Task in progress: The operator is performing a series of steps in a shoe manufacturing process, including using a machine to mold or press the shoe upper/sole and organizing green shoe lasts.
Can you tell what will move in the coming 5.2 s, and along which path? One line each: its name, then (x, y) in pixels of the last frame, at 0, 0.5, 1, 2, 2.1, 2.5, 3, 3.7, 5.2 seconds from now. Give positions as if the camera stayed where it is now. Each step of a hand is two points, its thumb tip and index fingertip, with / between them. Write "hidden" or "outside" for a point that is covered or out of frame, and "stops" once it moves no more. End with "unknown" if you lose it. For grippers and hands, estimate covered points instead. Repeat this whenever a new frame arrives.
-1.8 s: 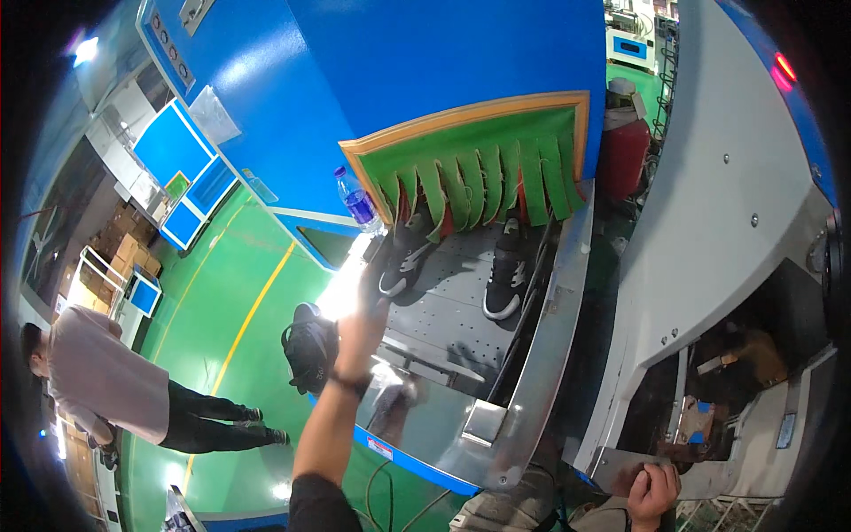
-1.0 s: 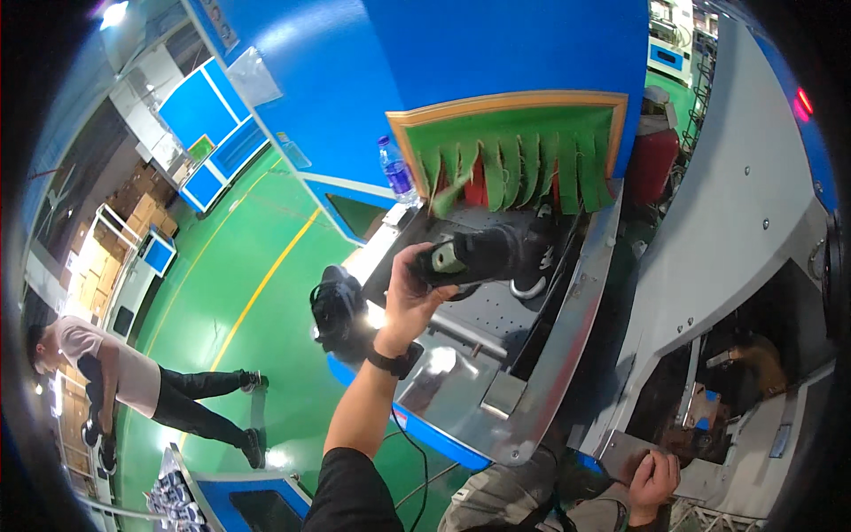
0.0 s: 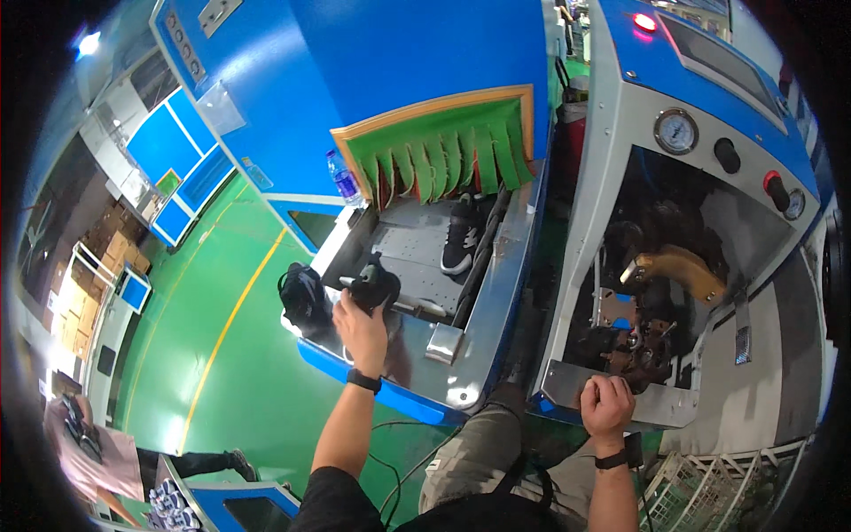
black sneaker with white trim: (461, 239) (466, 229) (405, 304) (409, 317) (404, 319) (401, 345) stops
black sneaker: (303, 298) (303, 298) (303, 298) (303, 298) (303, 298) (306, 301) (281, 334) outside hidden
left hand: (375, 307)/(347, 290) (477, 250)/(450, 235) (408, 328)/(385, 311) (424, 343)/(390, 327) (416, 342)/(392, 326) (331, 330)/(293, 333) (281, 339)/(276, 340) outside (381, 314)/(374, 313)
right hand: (591, 384)/(596, 380) (592, 393)/(598, 389) (596, 377)/(599, 374) (601, 365)/(604, 366) (608, 359)/(613, 356) (606, 372)/(609, 370) (599, 368)/(600, 371) (602, 361)/(604, 353) (593, 382)/(596, 377)

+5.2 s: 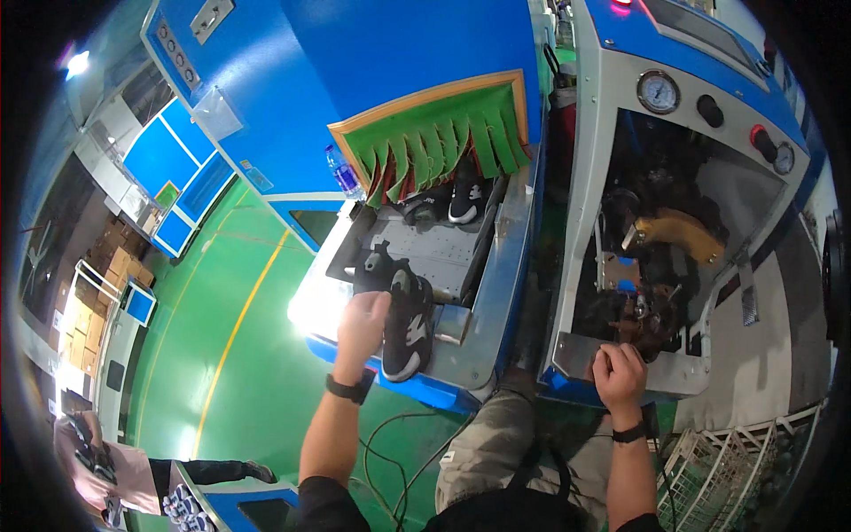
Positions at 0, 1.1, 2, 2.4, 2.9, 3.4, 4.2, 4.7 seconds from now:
black sneaker with white trim: (407, 326) (407, 326) (407, 326) (407, 326) (407, 326) (407, 326) (418, 306) (418, 308)
black sneaker with white trim: (425, 207) (406, 201) (410, 201) (410, 204) (402, 213) stops
black sneaker with white trim: (465, 194) (465, 194) (465, 194) (465, 194) (465, 194) (465, 207) (459, 213) (459, 213)
left hand: (387, 298)/(380, 299) (388, 192)/(391, 198) (399, 199)/(405, 210) (398, 202)/(404, 210) (458, 188)/(456, 166) (463, 198)/(457, 187) (435, 328)/(406, 316) (432, 328)/(405, 313)
right hand: (604, 353)/(606, 348) (613, 368)/(620, 364) (611, 356)/(618, 356) (610, 354)/(616, 355) (612, 369)/(618, 361) (610, 369)/(615, 361) (611, 339)/(615, 336) (608, 330)/(613, 326)

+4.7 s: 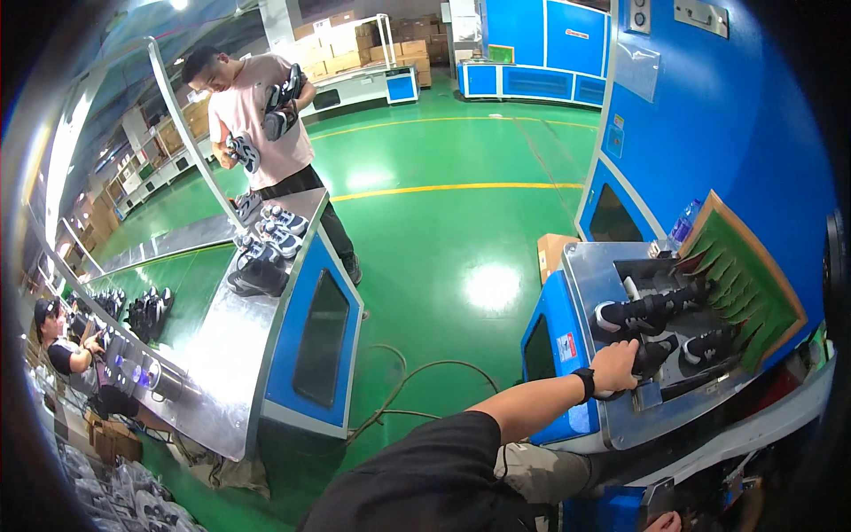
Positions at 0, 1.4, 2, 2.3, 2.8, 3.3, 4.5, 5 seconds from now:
black sneaker with white trim: (645, 360) outside hidden outside outside outside outside outside
green shoe last: hidden (601, 523) hidden hidden hidden outside outside outside
left hand: (631, 379)/(632, 351) outside outside outside outside (644, 518)/outside outside outside
right hand: (673, 511)/(672, 513) outside unknown

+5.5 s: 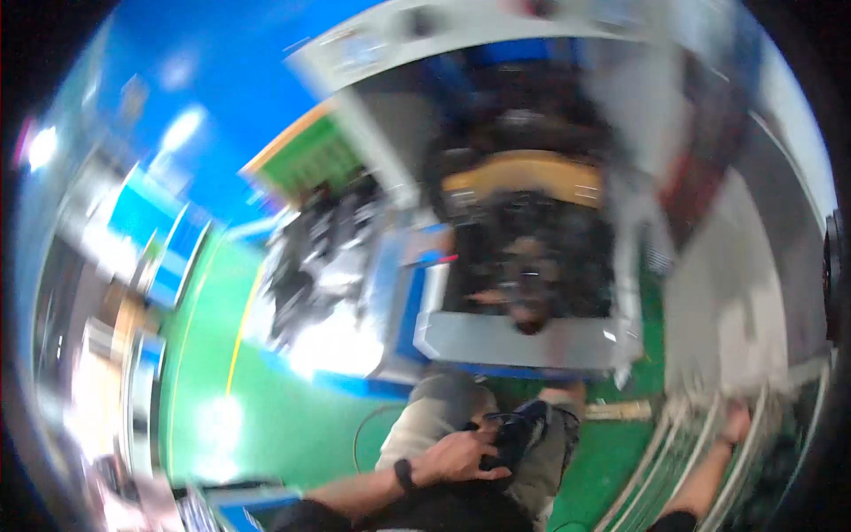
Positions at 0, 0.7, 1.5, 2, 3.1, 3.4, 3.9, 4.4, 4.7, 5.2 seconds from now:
black sneaker with white trim: (289, 295) (289, 295) (276, 364) (483, 466) (575, 252) (556, 225) (561, 434) (495, 469) (473, 443) (501, 433)
black sneaker with white trim: (512, 436) (300, 326) stops
green shoe last: hidden hidden hidden (435, 453) hidden hidden (510, 285) (492, 279) (607, 420) (723, 459)
left hand: (506, 475)/(493, 458) (309, 353)/(295, 343) (267, 408)/(248, 365) (421, 478)/(430, 457) (493, 321)/(509, 331) (494, 357)/(505, 374) (440, 424)/(496, 407) (457, 495)/(463, 468) (445, 457)/(450, 442) (474, 458)/(473, 445)
right hand: (740, 404)/(738, 396) (626, 429)/(623, 419) (381, 456)/(391, 395) (487, 473)/(493, 441) (539, 223)/(538, 149) (527, 209)/(533, 127) (528, 481)/(555, 449) (495, 261)/(496, 243) (573, 460)/(628, 404) (707, 457)/(715, 468)

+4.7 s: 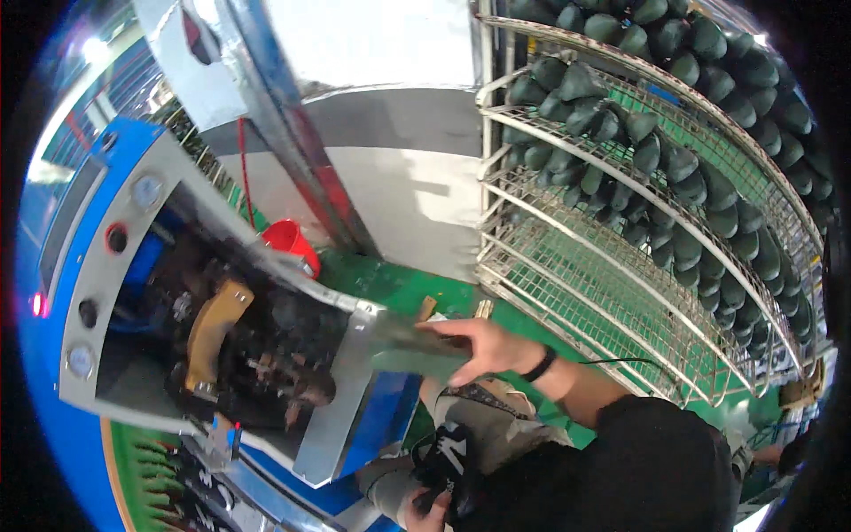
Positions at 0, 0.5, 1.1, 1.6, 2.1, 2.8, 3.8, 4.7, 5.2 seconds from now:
black sneaker with white trim: (445, 468) (449, 430) outside outside hidden hidden hidden hidden hidden
black sneaker with white trim: (201, 483) (201, 483) (201, 483) (201, 483) (201, 483) (201, 483) outside (295, 381) (248, 334)
green shoe last: (419, 348) (553, 225) hidden hidden hidden hidden hidden hidden hidden
green shoe last: hidden hidden hidden hidden hidden hidden hidden (257, 403) (293, 411)
left hand: (445, 495)/(435, 488) (454, 471)/(443, 469) outside outside unknown
right hand: (455, 385)/(419, 326) (546, 242)/(561, 233) (538, 271)/(534, 268) (412, 399)/(405, 392) (401, 452)/(396, 444) (428, 420)/(422, 416) (383, 497)/(349, 468) (301, 392)/(246, 317) (218, 359)/(200, 311)

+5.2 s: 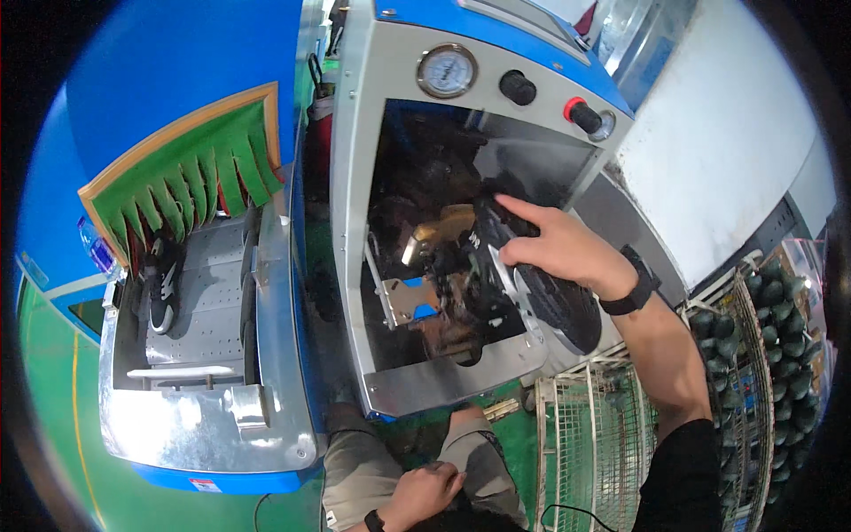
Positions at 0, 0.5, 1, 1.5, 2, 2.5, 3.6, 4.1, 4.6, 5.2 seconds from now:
black sneaker with white trim: (535, 277) (485, 374) (536, 420) (553, 310) (515, 280) (517, 280) (232, 469) (169, 421) hidden hidden
green shoe last: (510, 355) (506, 380) (503, 401) hidden hidden hidden hidden hidden (606, 424) hidden
left hand: (464, 477)/(452, 474) (457, 438)/(447, 438) (505, 475)/(490, 466) (474, 456)/(471, 448) (465, 465)/(461, 460) (482, 473)/(477, 468) (242, 483)/(229, 472) (191, 423)/(170, 420) (201, 477)/(191, 463) (228, 503)/(218, 492)
right hand: (512, 262)/(503, 212) (491, 399)/(488, 352) (556, 405)/(530, 363) (551, 302)/(555, 234) (486, 260)/(487, 205) (498, 270)/(524, 201) (548, 325)/(555, 286) (602, 440)/(611, 417) (598, 448)/(601, 447) (595, 424)/(602, 425)

